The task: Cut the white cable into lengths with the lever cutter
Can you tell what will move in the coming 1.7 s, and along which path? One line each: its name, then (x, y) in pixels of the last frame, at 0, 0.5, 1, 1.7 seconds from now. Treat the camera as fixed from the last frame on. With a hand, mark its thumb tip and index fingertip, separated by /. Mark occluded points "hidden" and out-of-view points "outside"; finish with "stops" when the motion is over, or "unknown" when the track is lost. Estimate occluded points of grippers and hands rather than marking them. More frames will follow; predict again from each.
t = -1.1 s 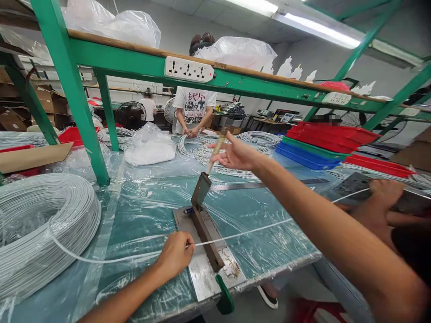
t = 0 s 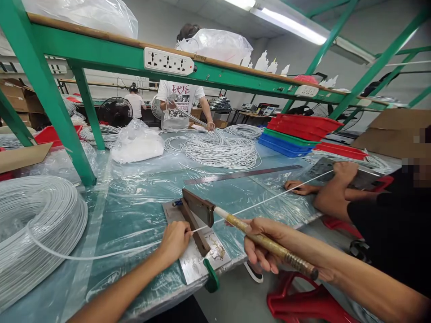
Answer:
cutter lever with brass-coloured handle: (248, 231) (248, 240) (239, 247) (238, 250)
left hand: (188, 232)/(192, 237) (197, 227)/(187, 235) stops
right hand: (243, 229)/(226, 231) (244, 244)/(226, 233) (235, 255)/(229, 249) (232, 261)/(231, 258)

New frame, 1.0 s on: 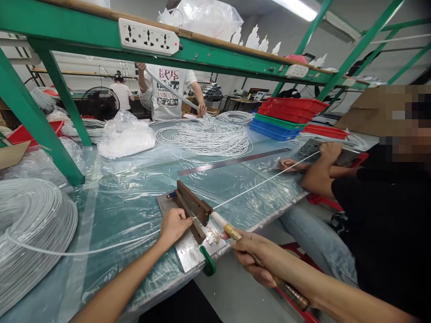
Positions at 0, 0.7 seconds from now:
right hand: (230, 242)/(223, 236) (227, 248)/(226, 245)

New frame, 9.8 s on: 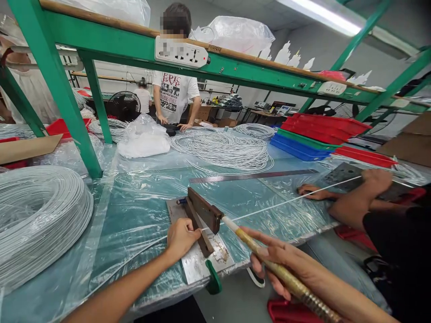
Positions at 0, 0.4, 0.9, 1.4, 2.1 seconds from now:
cutter lever with brass-coloured handle: (251, 243) (240, 252) (240, 255) (210, 192) (188, 147)
white cable: (199, 231) (199, 230) (200, 232) (196, 230) (194, 249)
left hand: (199, 229)/(191, 235) (198, 230)/(190, 235) (198, 230)/(191, 235) (201, 227)/(189, 235) (195, 247)/(199, 269)
right hand: (253, 247)/(238, 231) (238, 265)/(240, 270) (236, 267)/(242, 278) unknown

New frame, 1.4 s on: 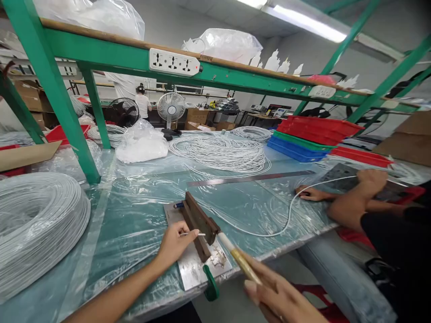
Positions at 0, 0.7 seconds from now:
cutter lever with brass-coloured handle: (205, 195) (184, 151)
white cable: (192, 234) (189, 254)
left hand: (197, 231)/(185, 239) (189, 251)/(194, 274)

